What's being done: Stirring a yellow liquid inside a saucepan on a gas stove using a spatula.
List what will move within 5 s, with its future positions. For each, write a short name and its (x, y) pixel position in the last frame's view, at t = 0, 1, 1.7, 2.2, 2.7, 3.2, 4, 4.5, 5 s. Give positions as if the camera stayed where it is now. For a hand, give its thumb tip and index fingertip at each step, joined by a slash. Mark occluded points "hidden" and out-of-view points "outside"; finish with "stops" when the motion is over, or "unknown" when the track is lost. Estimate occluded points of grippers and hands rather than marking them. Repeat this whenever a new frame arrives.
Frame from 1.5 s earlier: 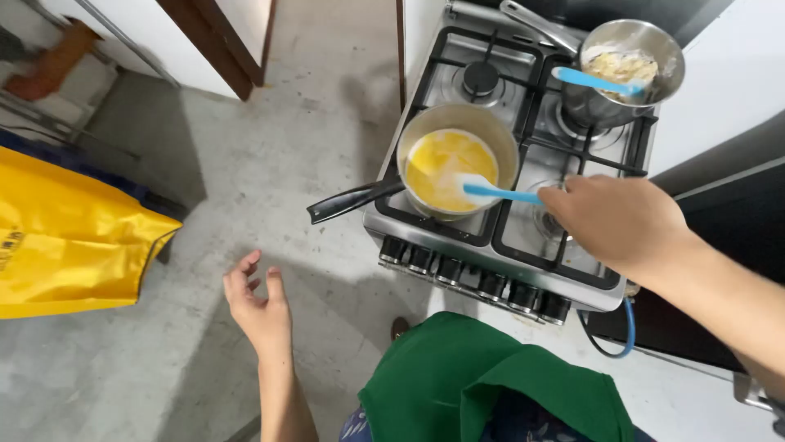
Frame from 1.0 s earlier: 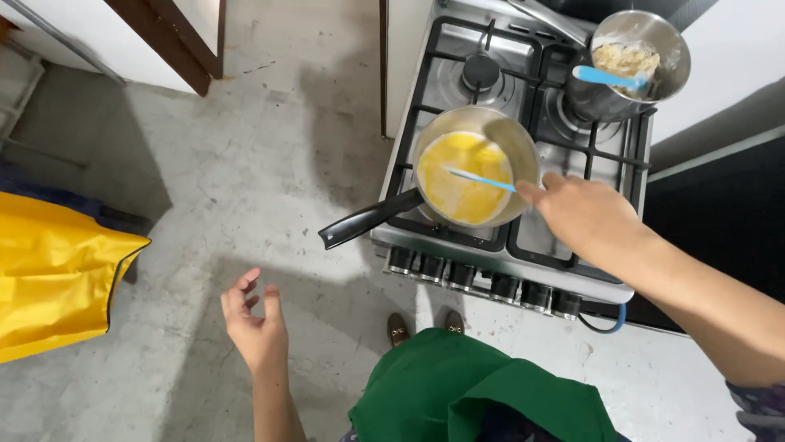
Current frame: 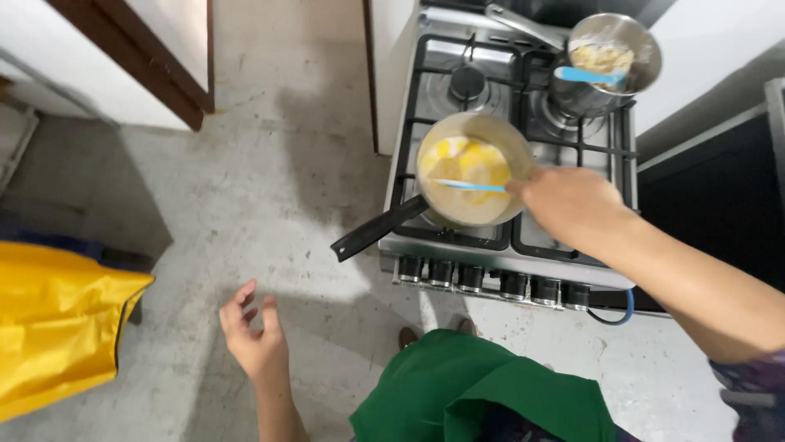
light blue spatula with white tip: (488, 188) (501, 163) (501, 154) (494, 184) (528, 192) (517, 164) (462, 138) (489, 124) (455, 146)
left hand: (266, 297)/(254, 285) (277, 295)/(266, 279) (272, 299)/(261, 286) (276, 297)/(265, 282) (275, 304)/(267, 292) (272, 317)/(262, 304) (282, 357)/(268, 345) (320, 421)/(303, 409) (342, 434)/(324, 423)
right hand: (556, 199)/(511, 191) (548, 182)/(532, 179) (550, 166)/(528, 166) (543, 188)/(507, 189) (585, 191)/(545, 200) (567, 172)/(549, 171) (470, 138)/(466, 131) (520, 38)/(515, 96) (452, 71)/(457, 119)

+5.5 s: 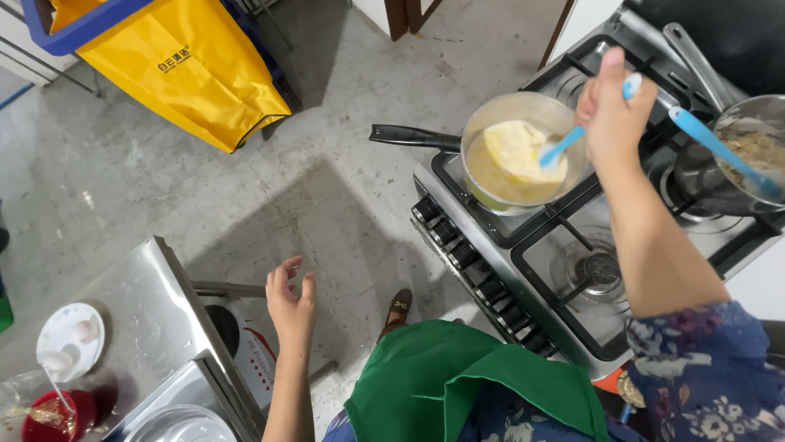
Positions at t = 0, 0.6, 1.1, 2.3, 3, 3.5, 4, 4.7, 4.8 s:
light blue spatula with white tip: (583, 126) (545, 111) (573, 148) (586, 163) (613, 168) (595, 152) (616, 144) (555, 154) (557, 146)
left hand: (307, 277)/(304, 262) (306, 283)/(301, 271) (327, 245)/(323, 230) (334, 217)/(335, 207) (332, 211)/(334, 203) (322, 225)/(318, 214) (328, 248)/(325, 239) (335, 254)/(333, 245) (333, 253)/(330, 245)
right hand: (616, 51)/(609, 110) (565, 44)/(552, 98) (643, 71)/(610, 127) (631, 119)/(592, 166) (648, 114)/(612, 162) (624, 104)/(592, 153) (636, 89)/(607, 141) (555, 114)/(538, 154) (556, 109)/(537, 145)

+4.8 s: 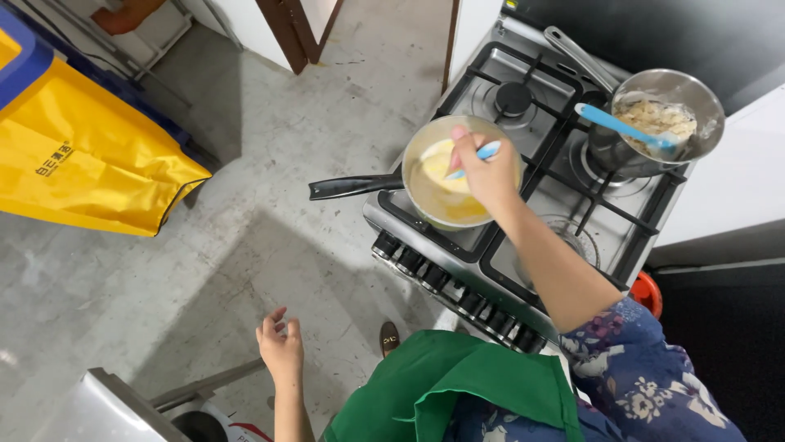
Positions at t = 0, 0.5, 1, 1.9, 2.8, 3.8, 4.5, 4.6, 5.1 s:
light blue spatula with white tip: (469, 165) (503, 174) (464, 170) (500, 168) (498, 154) (456, 166) (455, 191) (445, 180) (486, 195)
left hand: (290, 320)/(284, 311) (282, 312)/(278, 303) (275, 320)/(271, 310) (287, 313)/(277, 302) (276, 327)/(271, 317) (277, 338)/(268, 327) (270, 331)/(265, 323) (270, 333)/(263, 324) (267, 337)/(262, 328)
right hand: (457, 131)/(451, 168) (499, 125)/(492, 171) (461, 132)/(456, 172) (508, 120)/(491, 163) (502, 101)/(493, 148) (446, 125)/(440, 162) (448, 156)/(438, 189) (433, 143)/(429, 183) (474, 150)/(471, 194)

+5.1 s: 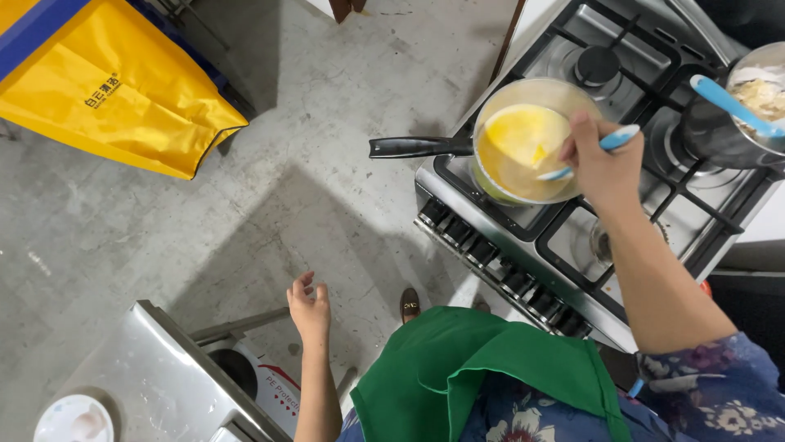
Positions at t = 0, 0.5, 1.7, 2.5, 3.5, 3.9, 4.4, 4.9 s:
light blue spatula with white tip: (583, 160) (556, 132) (606, 133) (570, 111) (573, 114) (618, 136) (576, 116) (570, 137)
right hand: (578, 109)/(564, 157) (543, 94)/(539, 132) (627, 60)/(601, 117) (577, 55)/(559, 106) (582, 63)/(561, 105) (634, 73)/(609, 126) (576, 79)/(556, 109) (583, 85)/(575, 142)

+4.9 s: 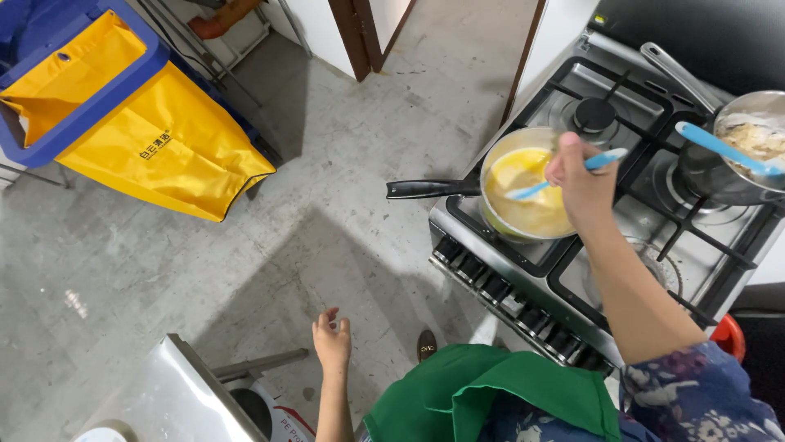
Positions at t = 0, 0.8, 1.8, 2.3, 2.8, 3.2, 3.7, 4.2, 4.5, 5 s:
light blue spatula with white tip: (561, 179) (557, 160) (581, 186) (560, 191) (567, 193) (561, 183) (583, 210) (596, 210) (600, 231) (583, 195)
right hand: (567, 133)/(566, 184) (561, 131)/(545, 160) (588, 168)/(580, 158) (561, 175)/(554, 168) (560, 172)/(553, 185) (554, 170)/(552, 182) (579, 188)/(584, 216) (593, 198)/(592, 217) (595, 213)/(596, 234) (582, 186)/(581, 202)

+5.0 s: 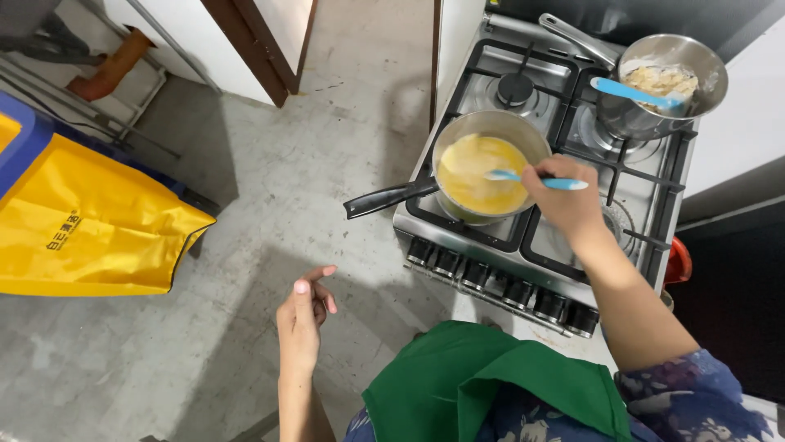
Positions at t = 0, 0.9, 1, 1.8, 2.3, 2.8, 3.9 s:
light blue spatula with white tip: (531, 179) (529, 176) (539, 188) (539, 166) (526, 151) (527, 168) (560, 188)
left hand: (301, 284)/(318, 327) (310, 338)/(346, 312) (313, 356)/(349, 324) (378, 423)/(403, 375) (379, 408)/(405, 366) (318, 399)/(361, 358) (291, 297)/(336, 284)
right hand: (528, 171)/(531, 185) (523, 172)/(528, 184) (522, 181)/(530, 196) (527, 165)/(522, 174) (514, 152)/(516, 156) (522, 159)/(522, 172) (569, 174)/(556, 182)

